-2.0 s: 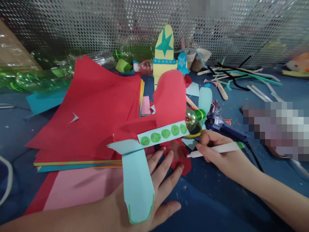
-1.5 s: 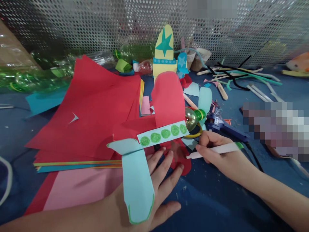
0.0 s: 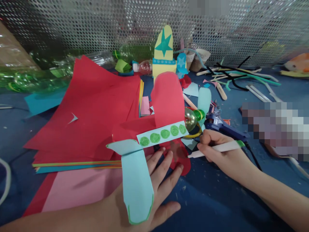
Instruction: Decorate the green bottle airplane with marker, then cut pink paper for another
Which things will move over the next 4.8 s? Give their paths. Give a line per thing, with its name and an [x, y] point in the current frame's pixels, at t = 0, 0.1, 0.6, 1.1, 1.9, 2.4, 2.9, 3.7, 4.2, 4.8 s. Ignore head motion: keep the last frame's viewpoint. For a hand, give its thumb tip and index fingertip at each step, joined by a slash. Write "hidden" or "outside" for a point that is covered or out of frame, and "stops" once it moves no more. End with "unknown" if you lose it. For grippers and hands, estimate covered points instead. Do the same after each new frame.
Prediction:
right hand: [197, 145]/[210, 152] [197, 146]/[210, 152] [198, 146]/[210, 154] [197, 144]/[209, 152] [197, 143]/[208, 151] [197, 143]/[210, 151] [197, 143]/[210, 151] [198, 143]/[211, 150] [199, 144]/[213, 151] [203, 133]/[212, 149]

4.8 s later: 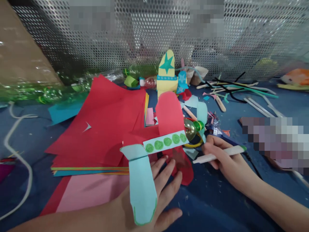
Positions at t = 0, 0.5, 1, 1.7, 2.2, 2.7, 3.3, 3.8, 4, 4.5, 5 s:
green bottle airplane with red paper wings: [162, 138] [158, 129] [160, 131] [157, 131] [156, 123] [165, 127] [176, 133] [179, 127] [180, 126] [180, 131] [184, 138]
white marker with green end: [220, 154] [225, 155] [226, 150] [231, 153] [247, 150] [248, 161] [194, 183] [203, 181] [210, 171] [217, 173] [222, 198]
left hand: [176, 207]/[182, 175] [171, 192]/[174, 161] [167, 190]/[174, 168] [195, 127]/[187, 108] [183, 98]/[175, 93] unknown
right hand: [203, 143]/[212, 158] [213, 141]/[209, 153] [213, 137]/[205, 139] [215, 139]/[210, 146] [231, 132]/[224, 139] [221, 148]/[225, 146] [184, 184]/[176, 180] [192, 177]/[185, 181] [194, 167]/[192, 167] [201, 166]/[199, 168] [208, 189]/[198, 191]

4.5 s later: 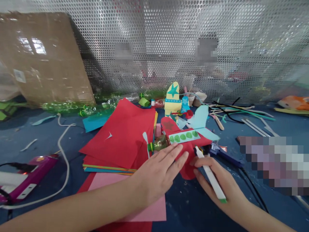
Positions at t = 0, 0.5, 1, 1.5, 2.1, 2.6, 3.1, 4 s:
green bottle airplane with red paper wings: [182, 141] [186, 148] [188, 151] stops
white marker with green end: [211, 175] [217, 201] [220, 205] [223, 190] [211, 184] [211, 187] [221, 186] [223, 198]
left hand: [171, 172]/[188, 156] [191, 213]/[191, 187] [187, 219]/[191, 194] [184, 217]/[190, 194] [187, 216]/[191, 189] stops
right hand: [199, 171]/[196, 170] [206, 195]/[197, 193] [208, 201]/[200, 199] [205, 176]/[209, 185] [196, 174]/[204, 183] [196, 178]/[204, 186] [206, 174]/[215, 184] [208, 186]/[214, 194]

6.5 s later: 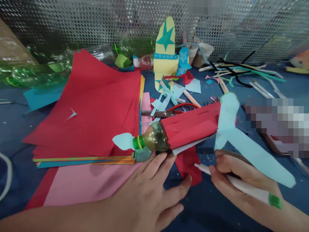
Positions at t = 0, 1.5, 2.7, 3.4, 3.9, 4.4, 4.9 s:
white marker with green end: [237, 183] [223, 166] [223, 166] [223, 165] stops
right hand: [210, 169]/[222, 179] [201, 153]/[206, 160] [201, 152]/[208, 160] [201, 152]/[212, 164] [205, 151]/[212, 164] [204, 152]/[214, 164] [202, 151]/[210, 160]

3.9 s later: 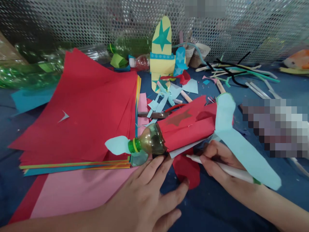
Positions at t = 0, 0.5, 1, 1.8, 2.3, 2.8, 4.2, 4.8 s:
white marker with green end: [223, 168] [222, 167] [222, 166] [224, 168] [223, 168] [223, 166] [225, 169] [216, 173]
right hand: [203, 154]/[211, 167] [202, 155]/[212, 166] [200, 154]/[208, 162] [205, 154]/[212, 165] [204, 153]/[210, 163] [200, 153]/[210, 162] [203, 155]/[210, 165] [193, 162]/[199, 169]

